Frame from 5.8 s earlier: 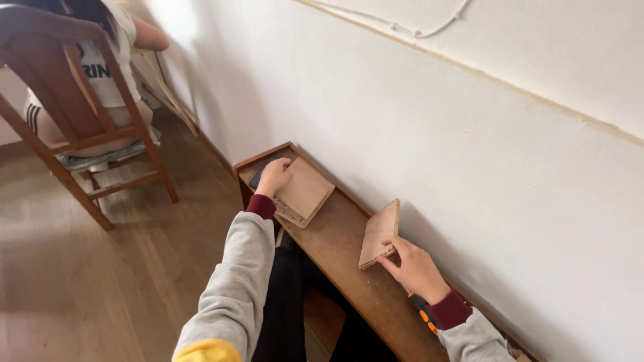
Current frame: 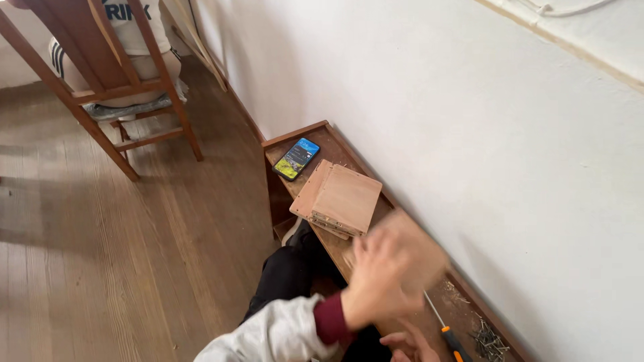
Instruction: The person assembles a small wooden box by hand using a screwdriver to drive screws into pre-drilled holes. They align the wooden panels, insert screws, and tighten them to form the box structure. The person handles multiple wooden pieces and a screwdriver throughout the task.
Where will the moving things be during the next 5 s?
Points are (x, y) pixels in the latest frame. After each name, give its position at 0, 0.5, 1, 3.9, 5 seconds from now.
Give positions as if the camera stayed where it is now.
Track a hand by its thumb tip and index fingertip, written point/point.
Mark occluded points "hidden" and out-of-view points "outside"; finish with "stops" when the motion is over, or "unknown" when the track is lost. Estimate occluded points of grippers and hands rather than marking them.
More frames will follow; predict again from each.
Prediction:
square wooden panel: (411, 251) (350, 194) stops
left hand: (415, 297)/(416, 253) (375, 223)/(360, 184) (310, 157)/(295, 142) (375, 213)/(357, 169) (380, 324)/(387, 323)
right hand: (394, 350)/(398, 319) (386, 355)/(381, 347) (385, 355)/(379, 347) outside (417, 355)/outside

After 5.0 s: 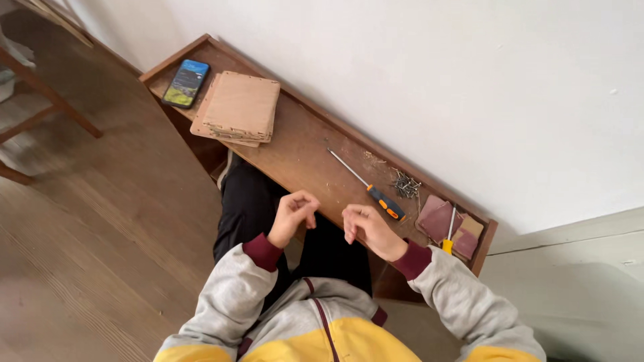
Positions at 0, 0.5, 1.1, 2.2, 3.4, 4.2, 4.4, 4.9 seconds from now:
square wooden panel: (243, 104) (243, 104) (243, 104) (301, 124) (341, 148) (367, 166) (379, 168) (360, 178)
black and orange screwdriver: (370, 188) (370, 188) (370, 188) (387, 188) (452, 229) stops
left hand: (314, 206)/(319, 203) (244, 183)/(288, 159) (286, 173)/(287, 172) (318, 161)/(289, 123) (342, 192)/(333, 151) (346, 196)/(356, 154) (374, 210)/(377, 171) (283, 116)/(240, 89)
right hand: (345, 213)/(353, 229) (416, 179)/(364, 171) (339, 249)/(336, 238) (389, 202)/(383, 187) (347, 177)/(370, 146) (376, 176)/(388, 138) (376, 178)/(400, 133) (336, 214)/(374, 144)

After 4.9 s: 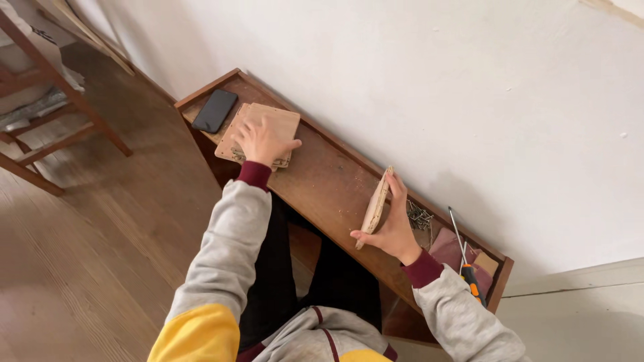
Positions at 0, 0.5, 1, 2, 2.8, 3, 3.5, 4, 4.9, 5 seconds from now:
square wooden panel: (375, 206) (376, 204) (371, 209) (357, 197) (364, 175) stops
square wooden panel: (269, 133) (319, 150) (337, 202) (319, 189) (315, 181) (315, 179) (312, 178) (314, 179) stops
left hand: (304, 144)/(266, 118) (318, 183)/(317, 121) (323, 227)/(361, 182) (346, 189)/(334, 175) (358, 201)/(344, 180) (363, 201)/(346, 182) (361, 199)/(343, 186) (363, 195)/(344, 185) (370, 197)/(346, 187) (370, 196)/(346, 187)
right hand: (350, 240)/(390, 174) (352, 243)/(396, 173) (348, 246)/(384, 177) (354, 232)/(351, 194) (358, 216)/(357, 197) (362, 217)/(360, 199) (414, 216)/(411, 211) (410, 216)/(407, 216) (363, 209)/(362, 207) (362, 208)/(362, 206)

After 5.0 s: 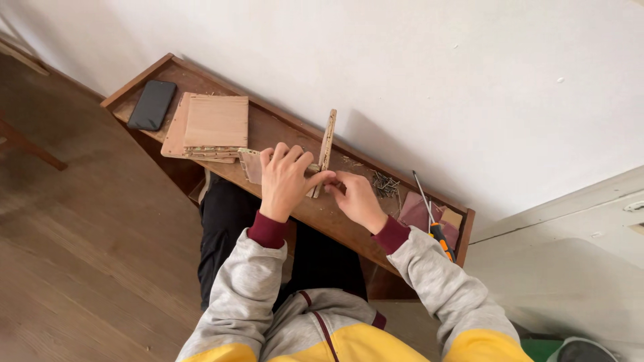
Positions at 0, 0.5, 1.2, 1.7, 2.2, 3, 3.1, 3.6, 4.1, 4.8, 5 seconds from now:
black and orange screwdriver: (433, 222) (433, 222) (433, 222) (433, 222) (433, 222) (447, 219) (449, 217) (402, 205) (389, 205) stops
right hand: (327, 187)/(327, 184) (324, 186)/(326, 193) (329, 190)/(326, 196) (326, 187)/(322, 198) (345, 201)/(345, 187) (429, 235)/(442, 230) (437, 234)/(445, 230) (407, 215)/(409, 206) (399, 209)/(400, 201) stops

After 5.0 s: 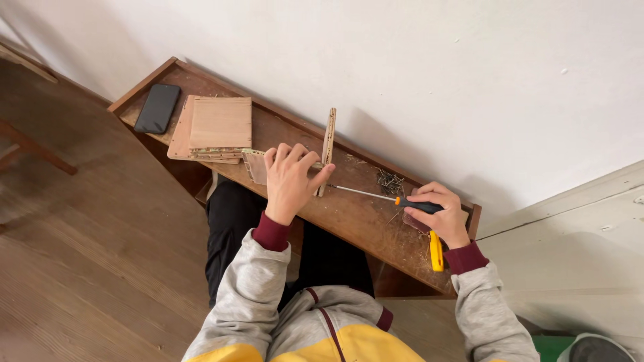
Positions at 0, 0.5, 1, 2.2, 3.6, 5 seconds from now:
right hand: (404, 209)/(407, 199) (405, 210)/(408, 201) (412, 210)/(410, 191) (419, 199)/(423, 185) stops

